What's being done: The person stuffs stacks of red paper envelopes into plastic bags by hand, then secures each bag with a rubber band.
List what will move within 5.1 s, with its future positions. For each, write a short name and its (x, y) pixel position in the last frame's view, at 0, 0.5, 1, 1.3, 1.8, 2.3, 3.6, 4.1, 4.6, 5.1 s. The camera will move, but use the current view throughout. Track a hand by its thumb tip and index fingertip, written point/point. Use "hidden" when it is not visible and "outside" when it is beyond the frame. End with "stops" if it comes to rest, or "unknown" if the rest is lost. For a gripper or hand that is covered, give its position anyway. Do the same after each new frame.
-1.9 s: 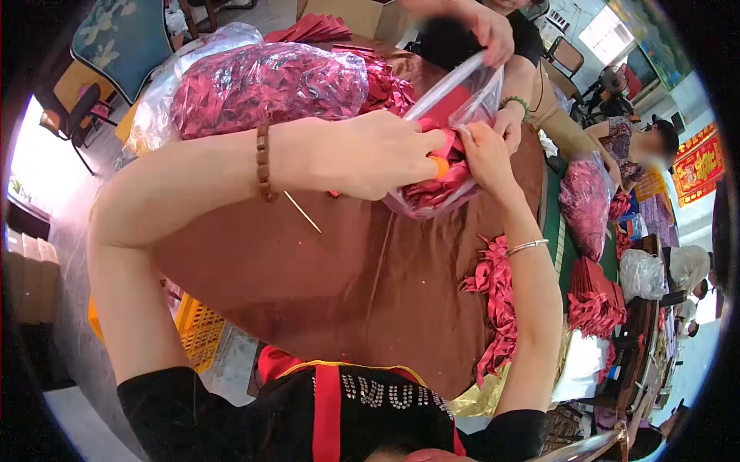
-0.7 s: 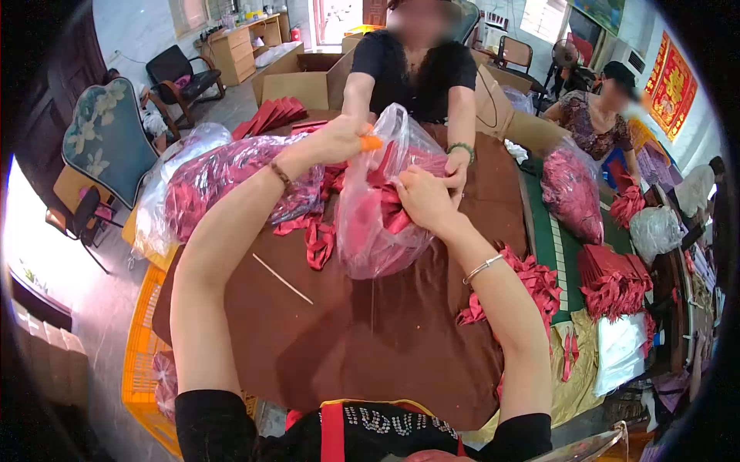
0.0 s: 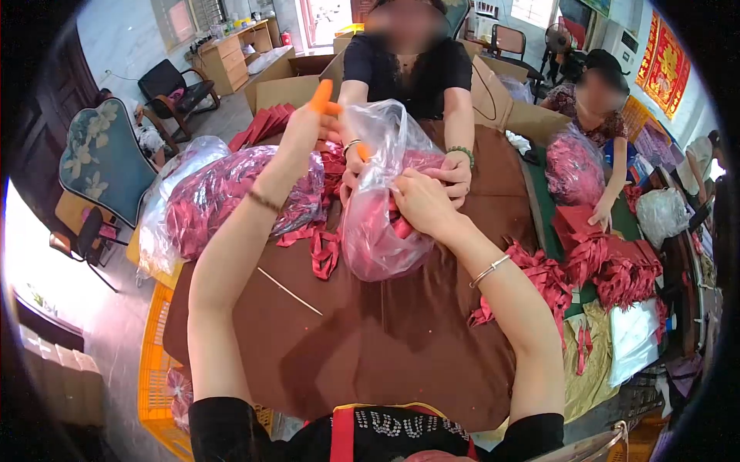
clear plastic bag of red paper envelopes: (386, 210) (387, 217) (385, 214) (388, 210) (391, 210) (392, 208) (410, 208) (402, 211) stops
left hand: (333, 97)/(344, 113) (377, 179)/(375, 162) (381, 153)/(374, 155) (385, 136)/(373, 143) (381, 135)/(379, 144) (393, 125)/(400, 122) (415, 146)/(415, 149) (383, 138)/(391, 133) (382, 134)/(394, 132) (385, 135)/(400, 133)
right hand: (395, 190)/(399, 192) (399, 194)/(400, 190) (398, 195)/(396, 191) (401, 195)/(396, 188) (399, 191)/(401, 188) (406, 196)/(407, 191) (484, 114)/(466, 124) (417, 134)/(406, 145) (405, 148)/(400, 144) (395, 155)/(398, 151)

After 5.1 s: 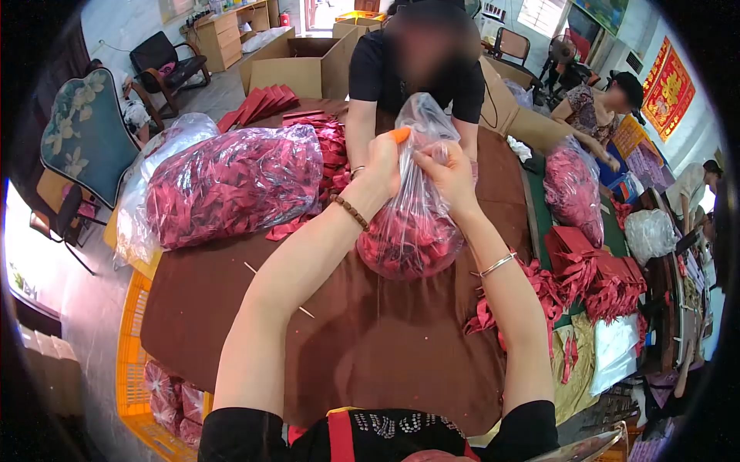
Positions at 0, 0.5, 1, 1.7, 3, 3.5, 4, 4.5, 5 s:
clear plastic bag of red paper envelopes: (412, 215) (414, 214) (413, 211) (409, 212) (421, 208) (430, 207) (426, 210) (429, 212) (430, 215)
left hand: (403, 130)/(420, 130) (413, 128)/(429, 133) (418, 130)/(434, 134) (453, 144)/(451, 133) (390, 104)/(400, 111) (477, 145)/(469, 128) (466, 158)/(473, 147) (460, 153)/(463, 146) (430, 123)/(437, 117)
right hand: (416, 155)/(419, 151) (422, 152)/(423, 151) (429, 144)/(431, 143) (436, 140)/(434, 136) (484, 131)/(457, 137) (481, 103)/(448, 108) (441, 113)/(437, 111) (444, 184)/(447, 126) (441, 167)/(437, 165)

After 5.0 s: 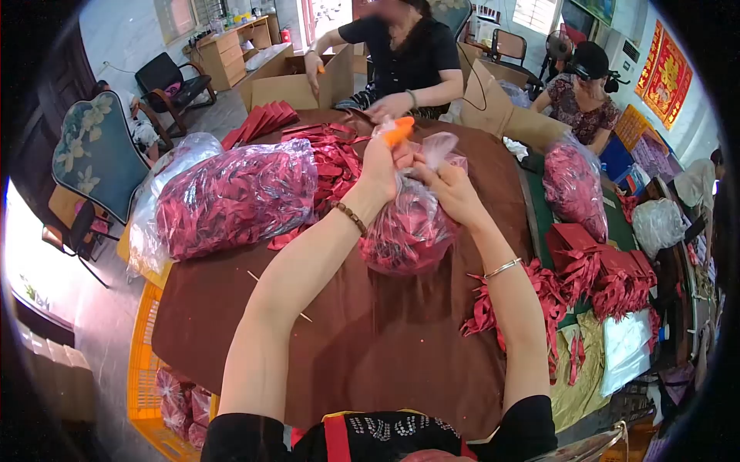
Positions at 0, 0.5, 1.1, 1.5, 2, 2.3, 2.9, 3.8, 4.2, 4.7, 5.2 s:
clear plastic bag of red paper envelopes: (410, 217) (413, 255) (388, 416) (366, 409) (370, 390) (381, 392) (390, 394) (367, 401) (362, 403) (353, 395) (353, 395)
left hand: (404, 128)/(411, 122) (375, 130)/(401, 126) (385, 320)/(410, 312) (384, 384)/(383, 294) (379, 330)/(402, 299) (358, 326)/(399, 298) (330, 317)/(372, 324) (349, 306)/(375, 329) (342, 316)/(364, 336) (330, 321)/(347, 333) (359, 343)/(362, 313)
right hand: (417, 170)/(416, 169) (467, 152)/(447, 182) (427, 338)/(405, 358) (390, 331)/(398, 336) (391, 328)/(392, 319) (437, 315)/(414, 317) (503, 307)/(476, 321) (436, 307)/(406, 336) (377, 325)/(376, 360) (359, 321)/(364, 357) (363, 335)/(350, 337)

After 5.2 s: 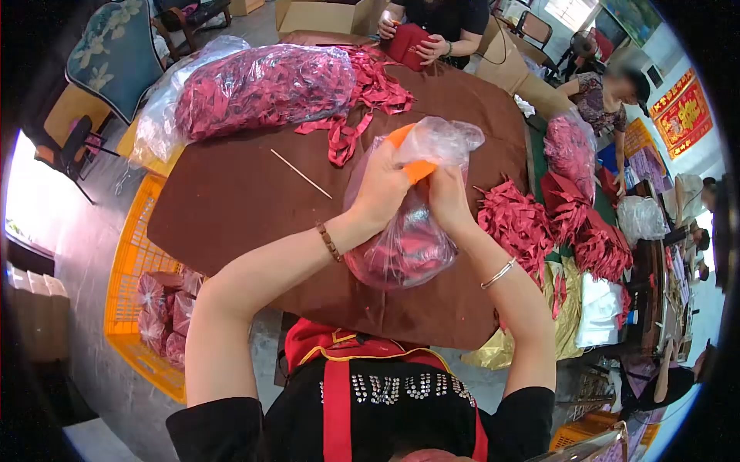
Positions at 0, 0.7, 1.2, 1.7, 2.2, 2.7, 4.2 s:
clear plastic bag of red paper envelopes: (402, 226) (417, 225) (413, 219) (395, 216) (402, 221) stops
left hand: (425, 160)/(427, 141) (418, 129)/(424, 126) (393, 113)/(412, 123) (394, 125)/(405, 123) (423, 144)/(437, 140) (424, 129)/(427, 118) (450, 133)/(460, 134)
right hand: (426, 158)/(408, 166) (433, 170)/(426, 148) (425, 164)/(407, 148) (442, 120)/(433, 156) (490, 147)/(473, 175) (481, 140)/(458, 163) (474, 132)/(435, 139)

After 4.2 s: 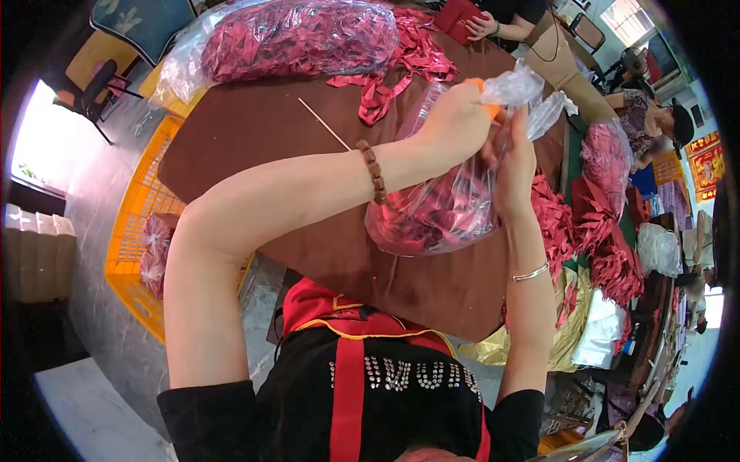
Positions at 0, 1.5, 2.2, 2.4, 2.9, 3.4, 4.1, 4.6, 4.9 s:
clear plastic bag of red paper envelopes: (435, 194) (446, 205) (449, 202) (450, 204) (446, 201) (441, 200) (431, 193) (427, 198) (420, 194)
left hand: (499, 106)/(510, 109) (516, 124)/(514, 105) (493, 98)/(487, 69) (508, 101)/(497, 44) (534, 86)/(535, 55) (559, 124)/(542, 81) (470, 114)/(464, 103) (476, 184)/(482, 165) (445, 165)/(480, 127)
right hand: (524, 110)/(480, 110) (486, 125)/(475, 117) (499, 136)/(487, 123) (501, 133)/(489, 111) (488, 155)/(477, 146) (479, 127)/(478, 113) (466, 133)/(466, 142) (495, 137)/(488, 127) (471, 150)/(484, 124)

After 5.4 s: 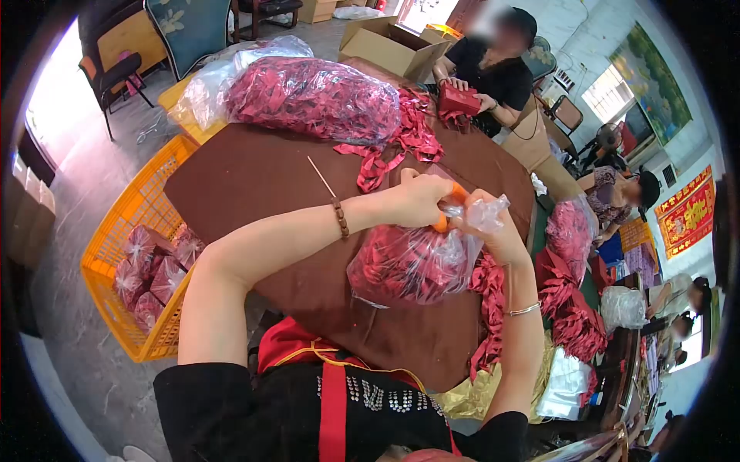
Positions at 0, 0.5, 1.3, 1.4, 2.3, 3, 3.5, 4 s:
clear plastic bag of red paper envelopes: (414, 249) (414, 249) (419, 247) (420, 248) (420, 252) (417, 254) (421, 256) (441, 252)
left hand: (441, 225)/(461, 199) (444, 229)/(450, 210) (472, 177)/(473, 165) (466, 176)/(459, 156) (482, 166)/(482, 143) (437, 171)/(453, 161) (427, 173)/(446, 161) (475, 153)/(492, 149)
right hand: (456, 222)/(470, 213) (459, 227)/(474, 229) (470, 226)/(477, 228) (470, 227)/(477, 227) (459, 228)/(459, 216) (461, 265)/(460, 266) (472, 279)/(461, 274) (521, 264)/(488, 283)

